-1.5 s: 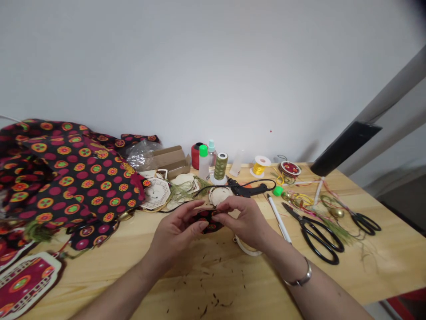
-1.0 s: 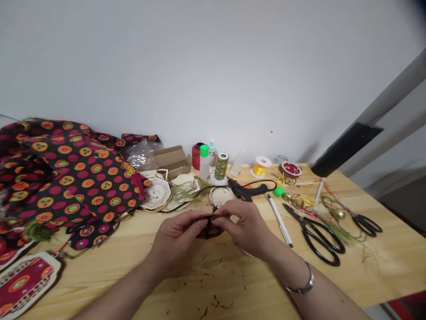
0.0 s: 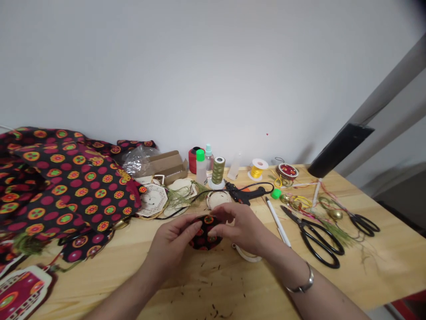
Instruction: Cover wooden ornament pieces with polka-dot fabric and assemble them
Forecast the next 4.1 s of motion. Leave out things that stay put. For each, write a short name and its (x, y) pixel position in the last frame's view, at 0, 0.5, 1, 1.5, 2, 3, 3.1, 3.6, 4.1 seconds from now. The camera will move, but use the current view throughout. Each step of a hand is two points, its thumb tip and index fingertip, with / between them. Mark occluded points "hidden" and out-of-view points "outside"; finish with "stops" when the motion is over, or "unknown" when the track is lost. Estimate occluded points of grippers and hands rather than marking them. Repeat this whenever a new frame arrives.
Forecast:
polka-dot fabric-covered disc: (206, 233) (207, 237) (209, 242) (205, 230) (209, 245) (204, 246) (204, 246) (208, 238) (206, 223)
left hand: (202, 223)/(207, 218) (201, 225)/(205, 217) (205, 228)/(211, 223) (196, 216)/(203, 213) (208, 229)/(213, 228) (202, 221)/(206, 224) (202, 223)/(206, 226) (200, 220)/(208, 225) (200, 222)/(209, 212)
right hand: (210, 233)/(209, 223) (216, 223)/(212, 225) (215, 222)/(211, 226) (214, 219)/(216, 224) (215, 228)/(216, 235) (212, 233)/(212, 236) (212, 234)/(212, 238) (216, 226)/(220, 231) (241, 185)/(243, 200)

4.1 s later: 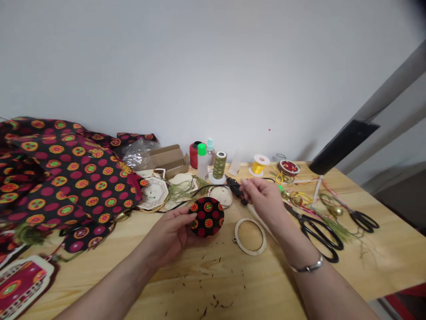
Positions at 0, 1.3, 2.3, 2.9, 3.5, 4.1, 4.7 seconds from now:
polka-dot fabric-covered disc: (206, 217) (196, 208) (202, 214) (203, 216) (206, 217) stops
plain wooden ring: (250, 236) (213, 222) (211, 189) (218, 189) (212, 218) stops
left hand: (201, 216)/(210, 206) (193, 208)/(199, 202) (188, 203)/(203, 199) (190, 204)/(204, 200) (191, 204)/(205, 204) (194, 205)/(207, 205) (195, 206)/(208, 204)
right hand: (242, 179)/(244, 194) (222, 203)/(227, 211) (232, 195)/(228, 195) (230, 189)/(238, 177) (222, 204)/(227, 195) (222, 201)/(229, 196) (223, 199)/(230, 196)

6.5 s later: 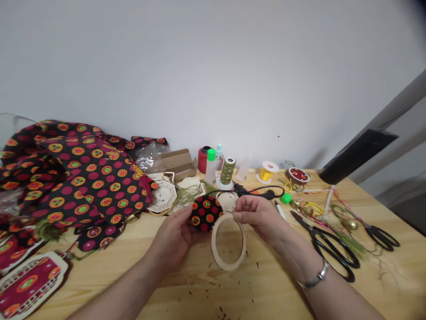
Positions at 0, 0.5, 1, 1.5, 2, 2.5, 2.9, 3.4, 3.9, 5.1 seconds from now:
polka-dot fabric-covered disc: (206, 213) (205, 215) (221, 256) (222, 263) (222, 264) (222, 264) (222, 264) (222, 259) (219, 246) (214, 226)
plain wooden ring: (228, 242) (240, 259) stops
wooden ring with lattice cutout: (228, 203) (228, 203) (228, 203) (228, 203) (228, 203) (226, 205) (227, 206) (229, 190) (230, 185) (233, 202)
plain wooden disc: (228, 201) (228, 201) (227, 202) (228, 205) (258, 230) stops
left hand: (196, 206)/(207, 204) (195, 207)/(205, 203) (216, 234)/(228, 239) (218, 238)/(227, 245) (219, 239)/(230, 249) (218, 239)/(227, 248) (218, 239)/(232, 247) (217, 236)/(230, 242) (214, 225)/(224, 230) (206, 214)/(215, 210)
right hand: (235, 217)/(238, 211) (246, 199)/(244, 203) (225, 215)/(232, 196) (228, 215)/(229, 199) (265, 191)/(265, 198) (227, 217)/(230, 215) (242, 197)/(239, 203) (243, 196)/(246, 206) (240, 193)/(243, 198) (242, 195)/(241, 187)

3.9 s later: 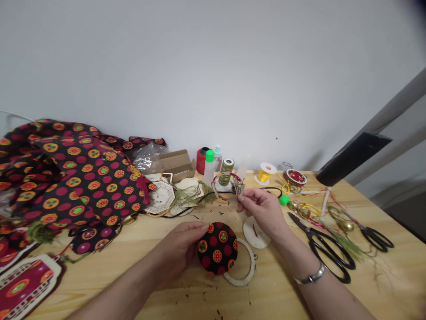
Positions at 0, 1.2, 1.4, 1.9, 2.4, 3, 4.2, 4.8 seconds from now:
polka-dot fabric-covered disc: (217, 248) (211, 227) stops
wooden ring with lattice cutout: (228, 188) (232, 204) (231, 206) (224, 217) (216, 226) stops
left hand: (212, 227)/(222, 232) (204, 215)/(213, 212) (204, 215)/(214, 212) (205, 216)/(216, 213) (198, 209)/(218, 217) (198, 209)/(218, 216) (206, 218)/(215, 215) (206, 218)/(215, 214)
right hand: (238, 195)/(241, 199) (240, 197)/(240, 188) (238, 201)/(240, 199) (233, 205)/(235, 209) (226, 214)/(230, 217) (225, 216)/(230, 219) (225, 216)/(229, 217) (224, 213)/(232, 215)

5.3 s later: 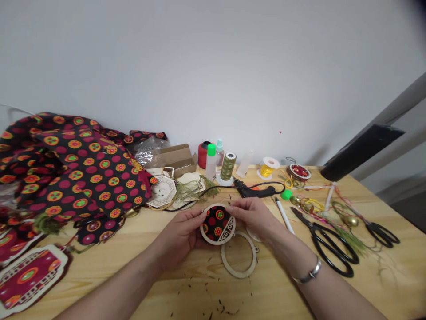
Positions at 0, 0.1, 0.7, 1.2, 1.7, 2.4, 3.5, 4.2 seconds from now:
polka-dot fabric-covered disc: (218, 224) (218, 225) (218, 223) (220, 218) (219, 217) (223, 222) (208, 262) (205, 269)
wooden ring with lattice cutout: (218, 224) (218, 225) (218, 223) (220, 218) (219, 217) (224, 222) (208, 261) (205, 269)
left hand: (212, 215)/(220, 213) (212, 215)/(221, 214) (211, 212)/(221, 212) (215, 221)/(221, 221) (214, 220)/(219, 223) (217, 223)/(220, 223) (202, 252)/(198, 257) (197, 259)/(200, 265)
right hand: (225, 208)/(226, 217) (224, 208)/(228, 217) (225, 208)/(228, 214) (227, 203)/(229, 208) (231, 196)/(229, 211) (228, 204)/(227, 211) (276, 177)/(272, 181) (267, 220)/(267, 208)

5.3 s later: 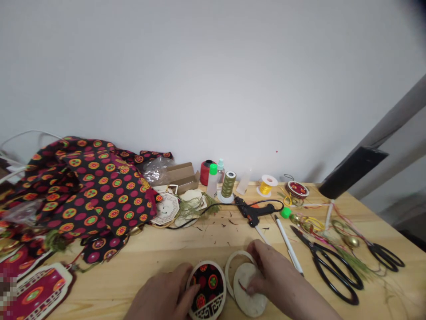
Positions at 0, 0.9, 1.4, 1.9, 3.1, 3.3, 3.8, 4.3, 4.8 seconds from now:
plain wooden ring: (242, 274) (236, 205) (234, 215) (212, 195) (198, 198) stops
plain wooden disc: (250, 290) (235, 214) (233, 222) (204, 206) (185, 237) (185, 237) (190, 225) (191, 187) (194, 191)
octagonal wooden ornament pieces with green tassel: (164, 208) (164, 208) (164, 208) (167, 201) (192, 207) (233, 198) (304, 201) (261, 227) (226, 226)
left hand: (193, 281)/(194, 275) (194, 202)/(196, 200) (182, 190)/(186, 195) (167, 165)/(168, 166) (187, 145)/(187, 150) (162, 144)/(171, 140) (200, 233)/(185, 225) (198, 191)/(186, 181) (227, 238)/(220, 201)
right hand: (255, 285)/(251, 263) (241, 209)/(233, 204) (238, 217)/(234, 215) (208, 198)/(208, 201) unknown

